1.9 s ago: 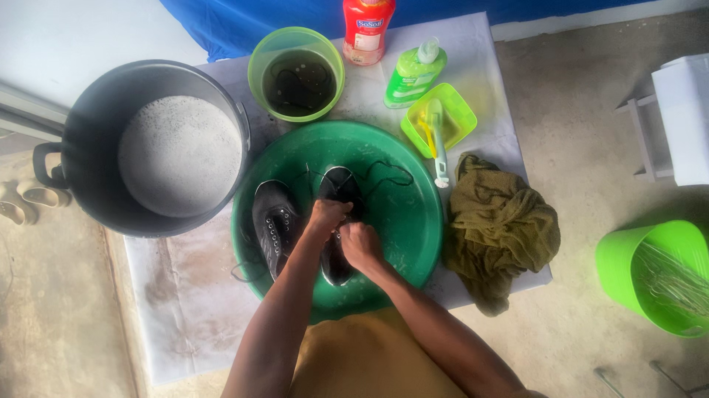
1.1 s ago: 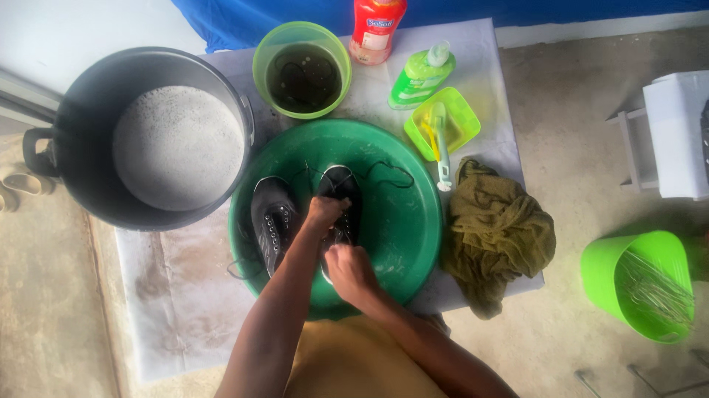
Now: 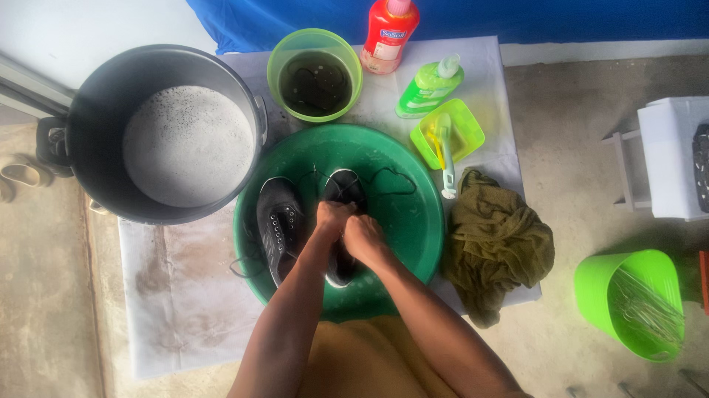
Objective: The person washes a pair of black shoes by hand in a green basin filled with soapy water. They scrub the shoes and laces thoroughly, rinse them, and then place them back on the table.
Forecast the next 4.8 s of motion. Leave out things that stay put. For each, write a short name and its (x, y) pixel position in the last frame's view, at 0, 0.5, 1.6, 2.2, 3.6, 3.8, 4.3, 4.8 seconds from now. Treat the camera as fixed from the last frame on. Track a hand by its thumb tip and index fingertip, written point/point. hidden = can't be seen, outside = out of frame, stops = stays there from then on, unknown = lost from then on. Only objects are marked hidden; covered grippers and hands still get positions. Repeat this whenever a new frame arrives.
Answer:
black shoelace: (367, 197) (362, 205) (363, 203) (355, 212) (350, 215) (353, 223) (369, 209) (373, 212)
left hand: (355, 205)/(350, 214) (357, 207)/(353, 214) (355, 207)/(349, 209) (352, 203)/(349, 204) (352, 204)/(352, 210) (354, 205)/(350, 207) (341, 191)/(336, 203) (336, 185)/(330, 187)
right hand: (352, 231)/(354, 235) (353, 246)/(356, 257) (359, 227)/(359, 227) (359, 243)/(363, 262) (351, 230)/(355, 243) (355, 245)/(361, 260) (391, 211)/(399, 220) (396, 211)/(404, 213)

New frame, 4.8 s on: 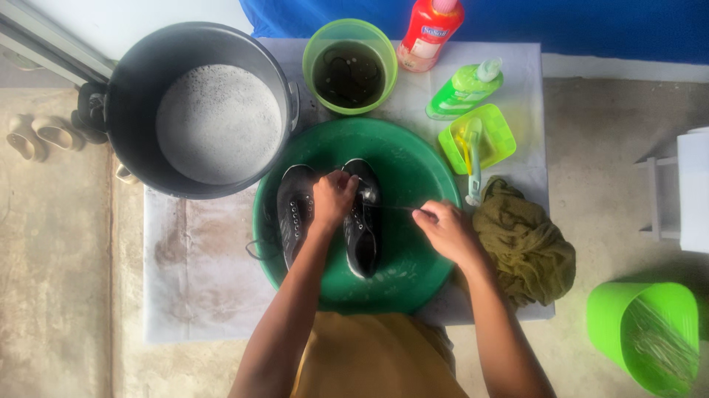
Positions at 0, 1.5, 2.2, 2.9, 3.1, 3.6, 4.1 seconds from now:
black sneaker with white sole: (360, 218) (361, 241) (361, 241) (361, 241) (361, 241) (357, 215) (359, 212)
black shoelace: (390, 208) (426, 183) (418, 178) (398, 191) (398, 185) (394, 207) (391, 212)
left hand: (355, 176)/(349, 178) (421, 200)/(418, 186) (402, 196)/(390, 193) (393, 190)/(389, 186) (376, 181)/(376, 173) (354, 204)/(352, 195) (348, 200)/(348, 194)
right hand: (414, 211)/(421, 214) (435, 190)/(438, 173) (440, 168)/(432, 172) (388, 211)/(390, 192) (383, 191)/(384, 187) (361, 208)/(369, 215) (362, 224)/(371, 239)

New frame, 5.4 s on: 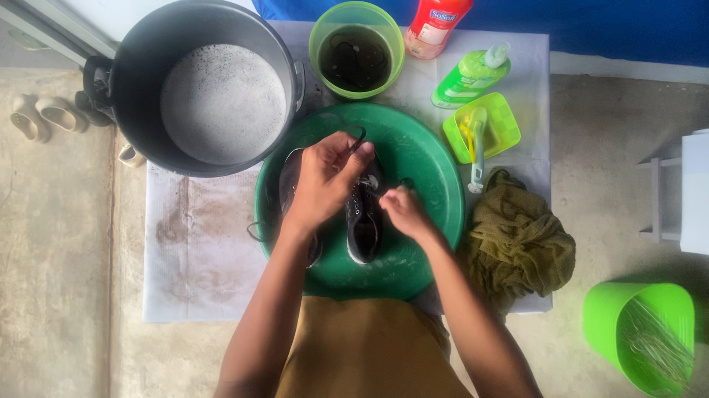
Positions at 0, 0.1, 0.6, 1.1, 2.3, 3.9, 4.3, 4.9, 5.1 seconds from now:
black shoelace: (373, 182) (374, 173) (422, 156) (450, 181) (518, 199) (393, 158) (384, 157) (370, 154) (376, 169)
left hand: (370, 146)/(357, 166) (372, 145)/(362, 161) (420, 158)/(415, 158) (462, 166)/(452, 168) (592, 127)/(579, 105) (348, 216)/(341, 197) (349, 213)/(341, 194) (347, 202)/(343, 188) (348, 201)/(344, 189)
right hand: (381, 199)/(386, 205) (386, 180)/(391, 191) (436, 151)/(428, 156) (493, 144)/(465, 140) (591, 125)/(600, 100) (441, 107)/(439, 103) unknown

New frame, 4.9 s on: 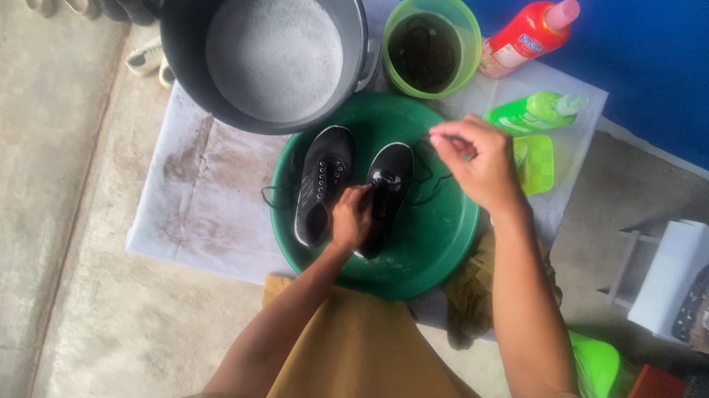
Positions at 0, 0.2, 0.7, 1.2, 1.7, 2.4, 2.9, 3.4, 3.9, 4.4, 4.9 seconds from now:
black shoelace: (431, 177) (421, 186) (430, 151) (429, 156) (418, 168) (424, 169) (424, 169) (422, 166) (419, 170) stops
right hand: (433, 143)/(432, 136) (400, 162)/(400, 158) (382, 174)/(379, 177) (375, 183)/(373, 180) (378, 196)/(381, 190) (378, 189)/(375, 190) (375, 196)/(373, 195) (368, 187)/(367, 187) (379, 197)/(375, 199) (383, 194)/(374, 201) (370, 191)/(372, 187)

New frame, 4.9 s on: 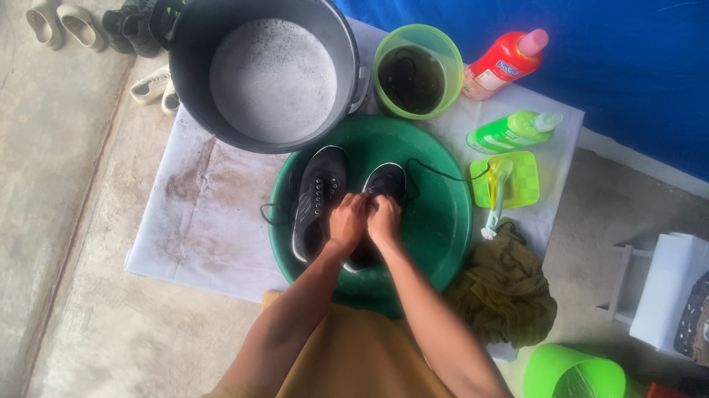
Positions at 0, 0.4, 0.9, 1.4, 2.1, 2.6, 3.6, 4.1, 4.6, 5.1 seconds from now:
black shoelace: (412, 180) (414, 180) (413, 181) (412, 182) (403, 205) (409, 185) (378, 232) (388, 234) (404, 188) (410, 183)
right hand: (370, 202)/(372, 198) (368, 200)/(368, 203) (367, 205)/(368, 206) (370, 216)/(371, 219) (409, 219)/(409, 225) (367, 204)/(370, 203) (386, 283)/(389, 300) (414, 283)/(415, 304) (412, 170)/(414, 161) (373, 203)/(375, 191)

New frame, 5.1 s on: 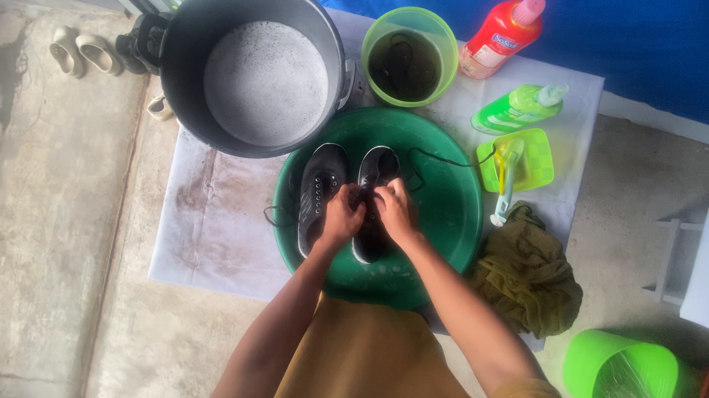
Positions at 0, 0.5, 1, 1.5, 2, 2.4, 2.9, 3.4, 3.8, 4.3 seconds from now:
black shoelace: (412, 177) (410, 178) (390, 200) (378, 165) (365, 187) (394, 195) (419, 191) (414, 189) (398, 195) (404, 207)
left hand: (361, 204)/(356, 187) (362, 214)/(360, 196) (361, 212)/(356, 194) (351, 164)/(355, 167) (322, 185)/(304, 158) (389, 225)/(375, 223) (380, 218)/(366, 198) (404, 236)/(391, 200) (421, 203)/(421, 219) (423, 222)/(431, 228)
right hand: (376, 200)/(376, 189) (373, 198)/(373, 194) (396, 208)/(404, 214) (397, 167)/(401, 174) (403, 198)/(402, 182) (424, 207)/(427, 214) (471, 210)/(469, 212) (463, 205)/(452, 210) (438, 208)/(420, 216) (472, 187)/(464, 184)

